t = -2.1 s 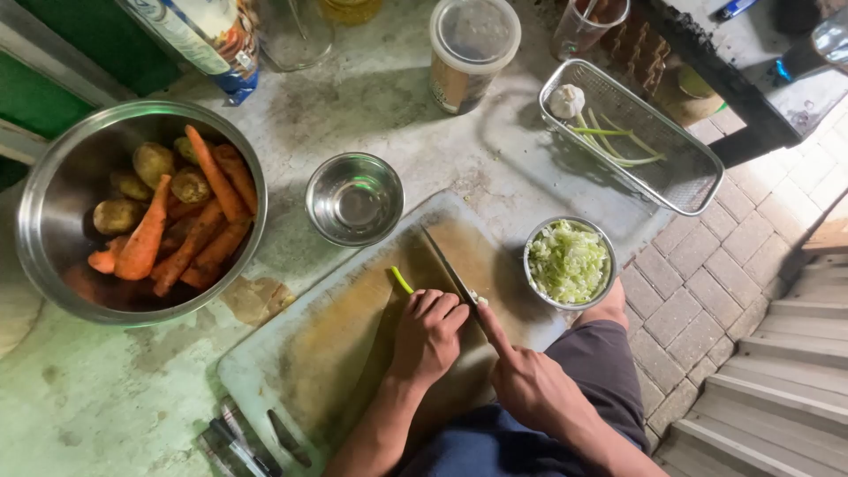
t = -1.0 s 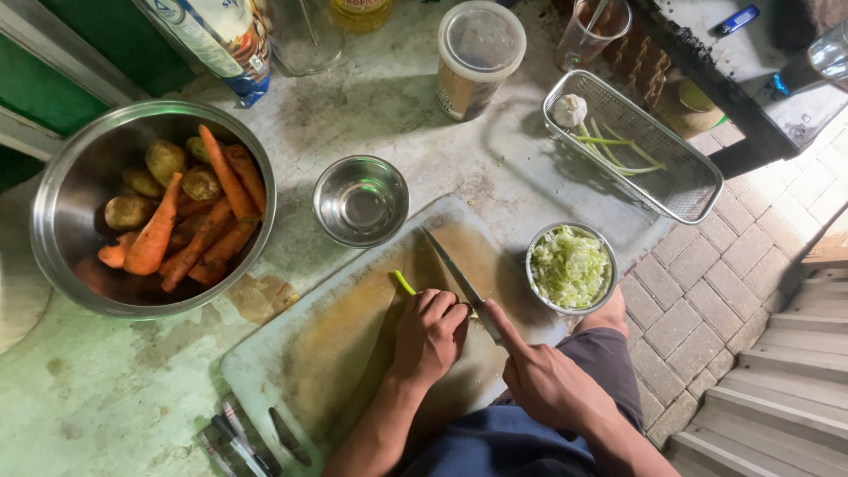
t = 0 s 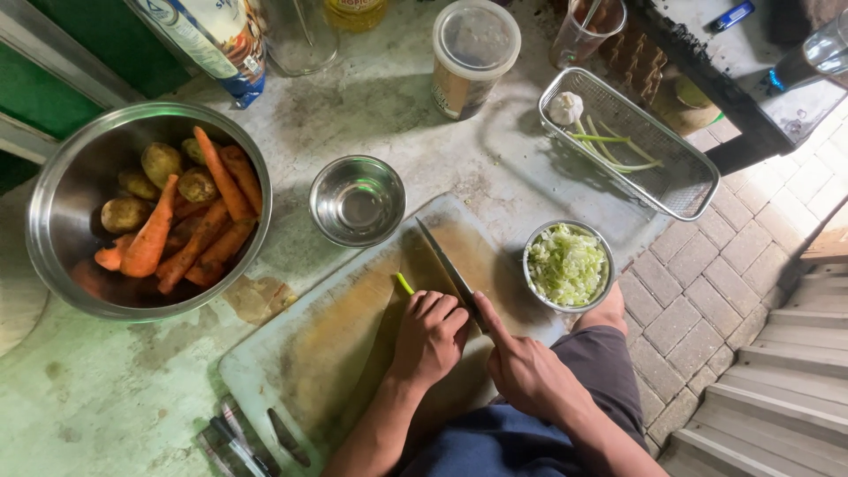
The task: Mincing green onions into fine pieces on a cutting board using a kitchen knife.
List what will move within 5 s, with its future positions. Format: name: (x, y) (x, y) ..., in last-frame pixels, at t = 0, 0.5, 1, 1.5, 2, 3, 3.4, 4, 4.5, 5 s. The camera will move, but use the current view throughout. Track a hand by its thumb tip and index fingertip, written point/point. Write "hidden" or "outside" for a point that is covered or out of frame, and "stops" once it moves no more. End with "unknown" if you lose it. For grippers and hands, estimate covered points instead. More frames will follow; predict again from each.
right hand: (498, 355)/(479, 291) (508, 371)/(484, 302) (499, 361)/(480, 298) (497, 356)/(479, 292) (510, 364)/(483, 298) (499, 357)/(480, 293) (500, 357)/(479, 292) (496, 356)/(478, 295) (497, 358)/(478, 290) (512, 370)/(488, 299)

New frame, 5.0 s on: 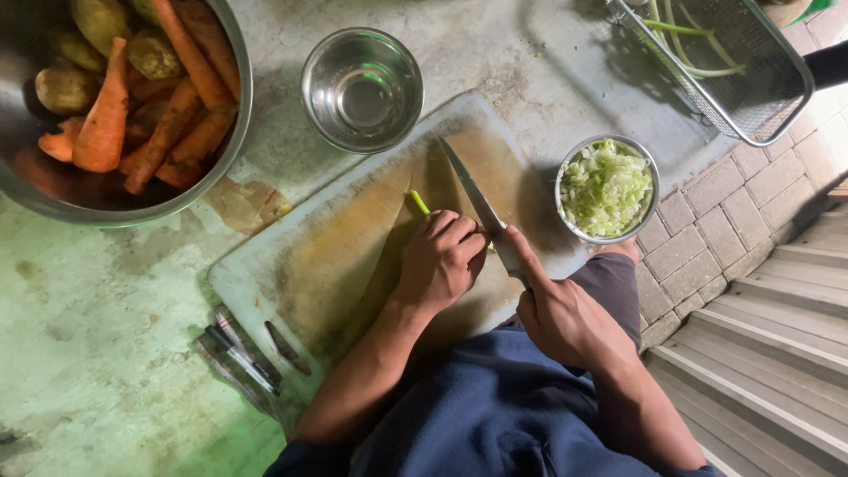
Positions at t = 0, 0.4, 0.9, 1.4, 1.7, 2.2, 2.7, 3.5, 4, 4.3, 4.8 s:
right hand: (531, 304)/(513, 226) (516, 286)/(502, 214) (520, 288)/(506, 216) (515, 293)/(509, 220) (519, 287)/(505, 216) (514, 296)/(506, 225) (513, 285)/(502, 214) (530, 302)/(516, 229) (520, 298)/(507, 228) (520, 295)/(506, 224) (523, 291)/(510, 224)

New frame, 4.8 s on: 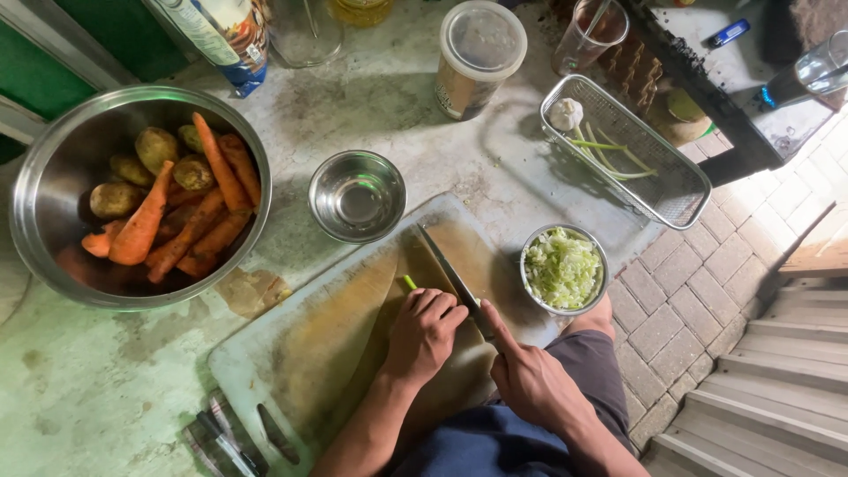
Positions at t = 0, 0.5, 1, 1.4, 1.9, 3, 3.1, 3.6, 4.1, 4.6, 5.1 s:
green onion stalk: (411, 284) (404, 292) (400, 303) (401, 301) (407, 299) (408, 297) stops
left hand: (445, 309)/(455, 324) (453, 315)/(456, 326) (450, 315)/(459, 324) (452, 315)/(454, 329) (455, 318)/(459, 329) (453, 322)/(458, 333) (451, 328)/(457, 333) (447, 322)/(454, 332) stops
right hand: (501, 361)/(484, 299) (503, 358)/(483, 298) (512, 367)/(495, 306) (498, 364)/(478, 300) (499, 359)/(481, 294) (498, 358)/(482, 293) (498, 355)/(483, 292) (505, 364)/(486, 302) (510, 377)/(491, 312) (500, 361)/(483, 295) (510, 363)/(488, 301)

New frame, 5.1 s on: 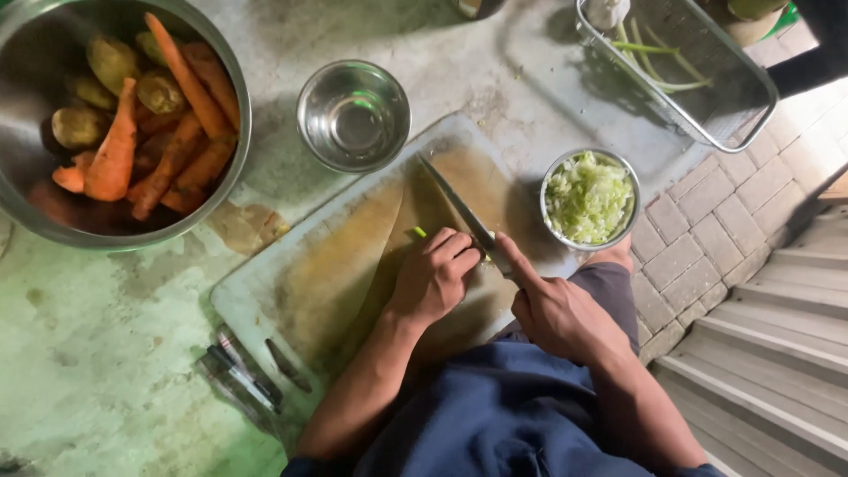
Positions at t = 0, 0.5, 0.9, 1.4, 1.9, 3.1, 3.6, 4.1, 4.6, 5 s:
kitchen knife: (468, 217) (464, 213) (461, 210) (472, 226) (463, 211) (466, 220) (458, 209) (470, 227) (462, 213) (456, 204)
green onion stalk: (420, 232) (420, 233) (423, 233) (422, 228) hidden hidden hidden (486, 263) hidden hidden
right hand: (523, 305)/(502, 238) (509, 303)/(495, 238) (508, 299)/(493, 230) (529, 319)/(508, 251) (508, 300)/(492, 232) (509, 310)/(495, 242) (506, 296)/(490, 228) (528, 316)/(507, 249) (507, 300)/(493, 235) (504, 293)/(488, 222)

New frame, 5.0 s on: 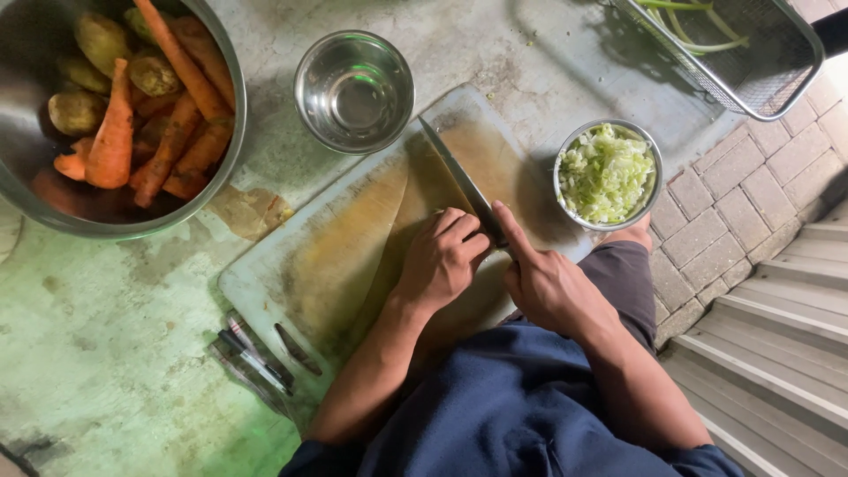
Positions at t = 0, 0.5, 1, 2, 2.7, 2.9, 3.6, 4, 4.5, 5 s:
kitchen knife: (465, 184) (486, 215) (470, 189) (483, 213) (473, 197) (483, 211) (470, 188) (470, 190) stops
left hand: (465, 240)/(477, 251) (479, 238)/(484, 246) (478, 242)/(482, 252) (483, 239)/(486, 245) (480, 239)/(480, 248) (483, 239)/(480, 248) (478, 241)/(479, 250) (477, 243)/(477, 251) (470, 245)/(478, 245) (477, 244)/(481, 247)
right hand: (515, 277)/(499, 202) (545, 310)/(525, 242) (519, 280)/(504, 209) (537, 305)/(519, 235) (529, 290)/(509, 223) (541, 302)/(521, 233) (518, 281)/(502, 210) (518, 280)/(503, 209) (520, 290)/(506, 221) (525, 286)/(509, 217)

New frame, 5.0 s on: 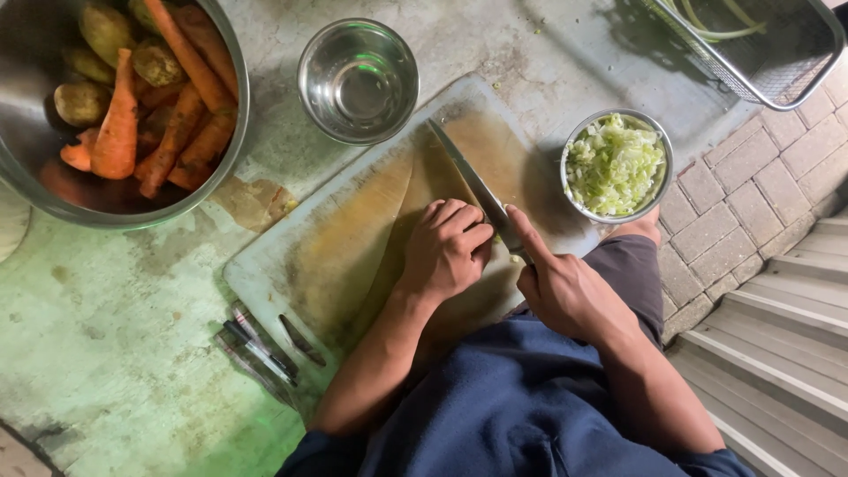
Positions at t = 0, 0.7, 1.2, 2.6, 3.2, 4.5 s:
kitchen knife: (477, 187) (474, 174) (482, 190) (488, 203) (474, 172) (479, 185)
right hand: (530, 278)/(514, 209) (520, 271)/(507, 197) (535, 285)/(516, 213) (541, 297)/(524, 224) (519, 269)/(506, 196) (526, 282)/(510, 210)

